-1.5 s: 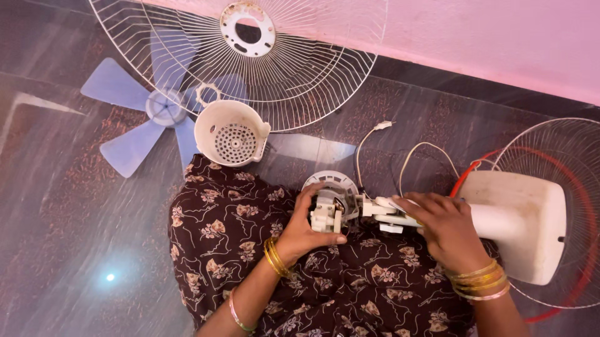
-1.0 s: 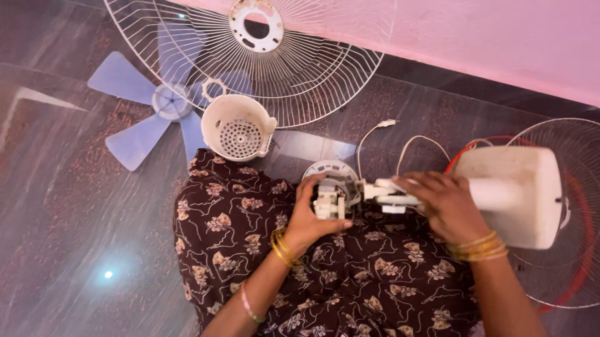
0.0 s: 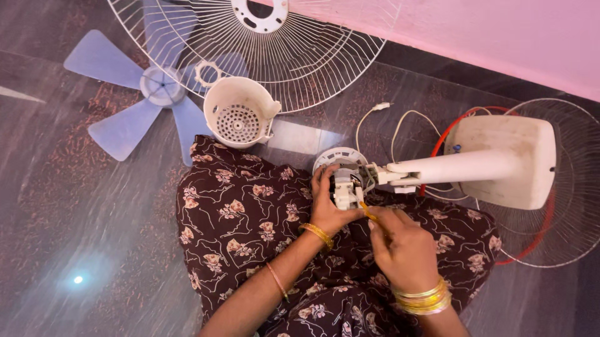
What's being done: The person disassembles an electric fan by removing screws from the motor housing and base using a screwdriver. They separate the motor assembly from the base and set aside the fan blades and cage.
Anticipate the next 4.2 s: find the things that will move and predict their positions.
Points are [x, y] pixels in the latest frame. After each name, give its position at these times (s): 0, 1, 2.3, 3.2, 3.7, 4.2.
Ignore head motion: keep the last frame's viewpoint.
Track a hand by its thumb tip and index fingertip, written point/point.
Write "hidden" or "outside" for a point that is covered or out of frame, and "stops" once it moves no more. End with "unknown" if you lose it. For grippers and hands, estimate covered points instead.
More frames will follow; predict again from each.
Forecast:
white fan body with motor and base: [454, 168] [452, 167] [453, 166] [456, 168] [456, 164] [459, 154]
yellow-handled screwdriver: [367, 213] [359, 208] [355, 206] [362, 220] [372, 213] [430, 165]
right hand: [374, 225]/[371, 210] [361, 219]/[365, 217] [352, 225]/[352, 209] [367, 230]/[365, 211] [373, 231]/[374, 204] [421, 179]/[433, 158]

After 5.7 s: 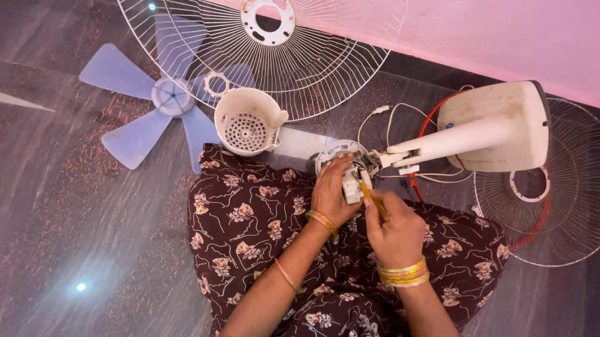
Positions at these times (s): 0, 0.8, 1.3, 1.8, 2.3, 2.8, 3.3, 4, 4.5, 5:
right hand: [370, 198]/[374, 191] [376, 197]/[377, 192] [369, 204]/[365, 194] [362, 205]/[361, 192] [374, 201]/[369, 183] [378, 207]/[369, 185] [372, 207]/[369, 189] [373, 206]/[371, 188] [371, 209]/[369, 193] [372, 210]/[372, 194]

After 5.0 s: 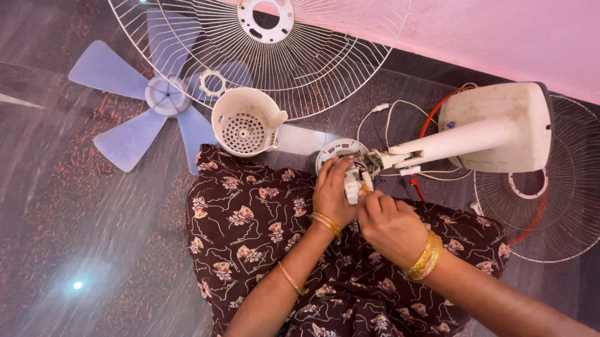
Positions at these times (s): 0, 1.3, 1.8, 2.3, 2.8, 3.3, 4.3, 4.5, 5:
right hand: [372, 213]/[371, 196] [372, 210]/[368, 193] [372, 199]/[367, 189] [373, 214]/[369, 195] [366, 207]/[364, 187] [361, 211]/[361, 191] [365, 204]/[364, 193] [357, 210]/[357, 192] [363, 199]/[360, 181]

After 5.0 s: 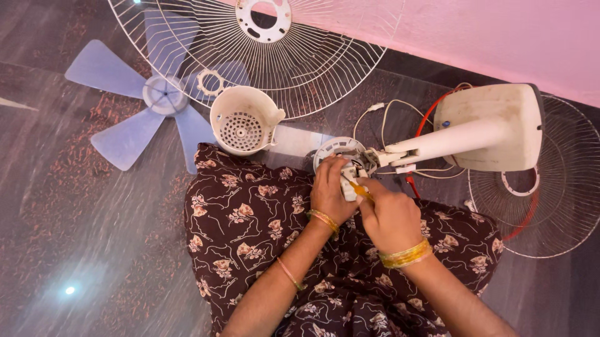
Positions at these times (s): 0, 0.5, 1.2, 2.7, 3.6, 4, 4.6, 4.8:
yellow-handled screwdriver: [359, 189] [356, 188] [356, 187] [383, 180] [377, 176] [376, 176] [376, 177] [374, 181]
right hand: [362, 197]/[359, 180] [365, 202]/[359, 183] [364, 212]/[359, 195] [381, 186]/[381, 171] [383, 180]/[383, 169] [381, 180]/[382, 169] [382, 183]/[383, 168] [380, 188]/[373, 174]

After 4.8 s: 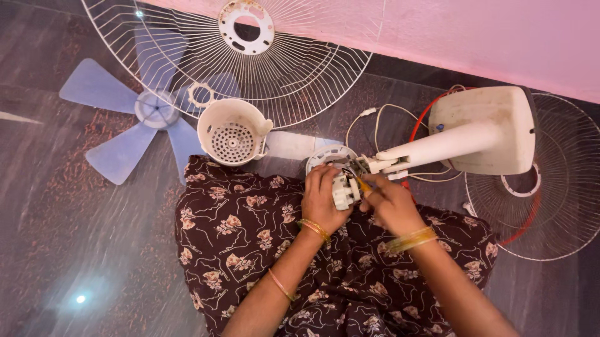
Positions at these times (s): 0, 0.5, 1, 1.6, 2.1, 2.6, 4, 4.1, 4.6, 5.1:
right hand: [370, 194]/[364, 179] [369, 193]/[362, 181] [370, 190]/[361, 181] [368, 189]/[361, 178] [372, 195]/[363, 175] [378, 198]/[368, 172] [372, 195]/[364, 181] [372, 198]/[366, 175] [376, 201]/[367, 174] [385, 191]/[367, 172]

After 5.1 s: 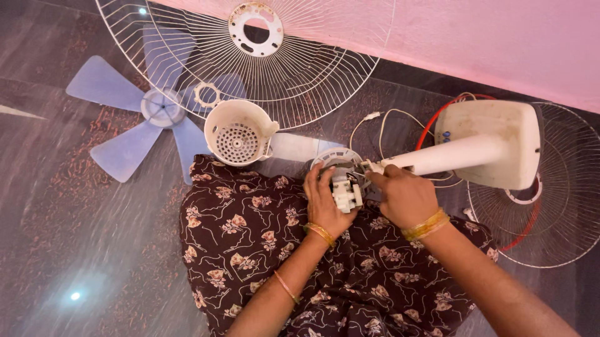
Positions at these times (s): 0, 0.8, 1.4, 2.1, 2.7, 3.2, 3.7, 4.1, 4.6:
white fan body with motor and base: [444, 156] [448, 159] [446, 151] [441, 146] stops
left hand: [354, 205]/[331, 169] [365, 206]/[313, 168] [360, 205]/[317, 170] [361, 202]/[320, 170] [363, 200]/[318, 169] [357, 194]/[317, 168] [354, 190]/[317, 166] [352, 190]/[319, 167] [347, 188]/[323, 168]
right hand: [386, 193]/[369, 174] [379, 186]/[376, 170] [357, 202]/[347, 181] [353, 200]/[343, 183] [354, 204]/[344, 185] [349, 208]/[341, 188] [349, 208]/[342, 186] [349, 208]/[342, 188] [340, 200]/[339, 184]

